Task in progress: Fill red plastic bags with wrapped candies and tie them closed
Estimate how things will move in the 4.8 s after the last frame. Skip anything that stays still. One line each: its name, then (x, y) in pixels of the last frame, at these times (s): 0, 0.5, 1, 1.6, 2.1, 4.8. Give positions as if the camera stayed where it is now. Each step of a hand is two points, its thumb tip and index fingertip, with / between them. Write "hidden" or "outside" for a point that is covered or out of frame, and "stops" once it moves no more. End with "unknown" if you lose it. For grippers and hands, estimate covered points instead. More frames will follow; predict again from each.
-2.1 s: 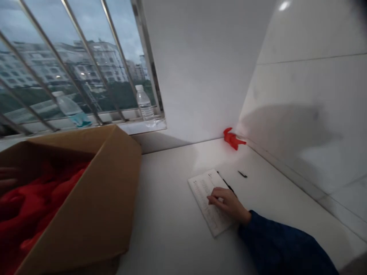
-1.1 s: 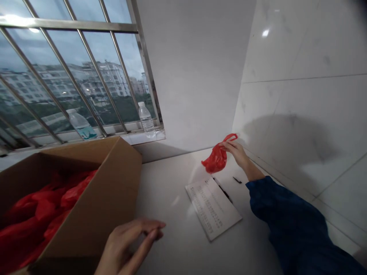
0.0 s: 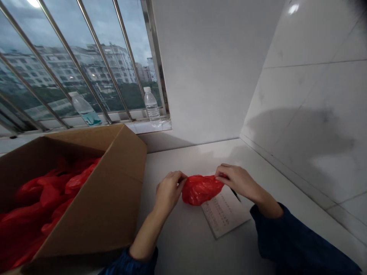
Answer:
red plastic bag: (201, 189) (206, 190) (198, 193) (195, 196) (196, 199) (205, 194)
left hand: (183, 179)/(186, 181) (202, 201)/(202, 181) (178, 182)/(176, 165) (186, 201)/(189, 215) (194, 213)/(181, 227) (189, 186)/(189, 179)
right hand: (219, 177)/(218, 180) (212, 193)/(211, 181) (228, 179)/(226, 175) (196, 202)/(201, 207) (204, 198)/(205, 181) unknown

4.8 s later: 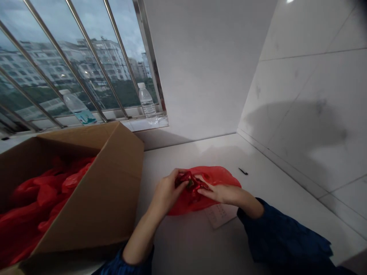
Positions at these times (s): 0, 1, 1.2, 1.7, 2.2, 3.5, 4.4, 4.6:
dark red wrapped candy: (190, 183) (192, 187) (197, 187) hidden hidden hidden hidden hidden
left hand: (186, 182)/(186, 175) (183, 184)/(186, 179) (184, 198)/(186, 196) (196, 203)/(191, 193) (188, 201)/(189, 184) (188, 187)/(192, 179) (187, 198)/(189, 191) (190, 200)/(191, 193)

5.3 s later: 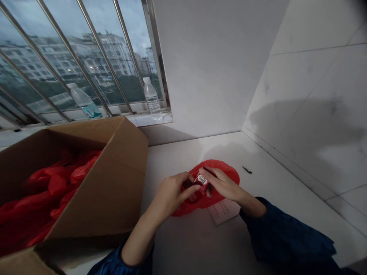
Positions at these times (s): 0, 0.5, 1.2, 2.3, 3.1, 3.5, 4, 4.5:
red candy packet with white label and black characters: (201, 182) (200, 177) (201, 178) (200, 190) (196, 194) stops
red and gold wrapped candy: (203, 178) (203, 178) (203, 178) (203, 178) (203, 178) (200, 181) (198, 180) (201, 189)
left hand: (199, 185)/(194, 187) (198, 182)/(196, 188) (195, 181)/(192, 193) (192, 186)/(188, 197) (188, 193)/(187, 195) (189, 194)/(189, 188) (191, 187)/(190, 170) (183, 184)/(185, 177)
right hand: (199, 173)/(201, 185) (204, 167)/(208, 178) (206, 168)/(208, 181) (205, 182)/(206, 190) (211, 191)/(208, 186) (205, 181)/(198, 178) (203, 184)/(198, 174) (212, 177)/(205, 169)

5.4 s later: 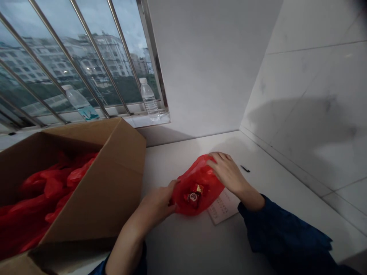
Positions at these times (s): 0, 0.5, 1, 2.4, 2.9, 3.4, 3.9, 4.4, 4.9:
red plastic bag: (198, 186) (194, 187) (210, 192) (207, 204) (208, 205) (206, 205) (205, 205) (202, 190) (204, 200)
left hand: (176, 202)/(182, 182) (150, 165)/(137, 148) (159, 159)/(148, 149) (208, 188)/(209, 169) (202, 176)/(200, 164) (198, 171)/(205, 169) (191, 166)/(192, 164) (174, 157)/(172, 155) (199, 216)/(183, 171)
right hand: (215, 166)/(208, 165) (229, 154)/(227, 151) (236, 147)/(244, 161) (213, 164)/(208, 168) (207, 179)/(204, 177) (213, 175)/(204, 181) (217, 201)/(212, 206) (228, 211)/(223, 210) (233, 181)/(229, 180)

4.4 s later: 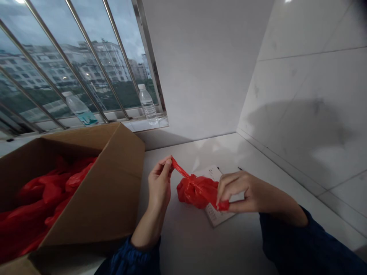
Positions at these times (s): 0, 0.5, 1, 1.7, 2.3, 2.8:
red plastic bag: (198, 192) (202, 203) (198, 199) (199, 199) (199, 203) (200, 202)
left hand: (171, 161)/(170, 158) (197, 219)/(180, 174) (198, 195)/(197, 177) (195, 189)/(197, 181) (198, 200)/(195, 185) (196, 202)/(197, 191)
right hand: (223, 212)/(219, 211) (230, 183)/(226, 181) (196, 202)/(196, 178) (203, 193)/(200, 179) (200, 202)/(197, 182) (198, 203)/(194, 186)

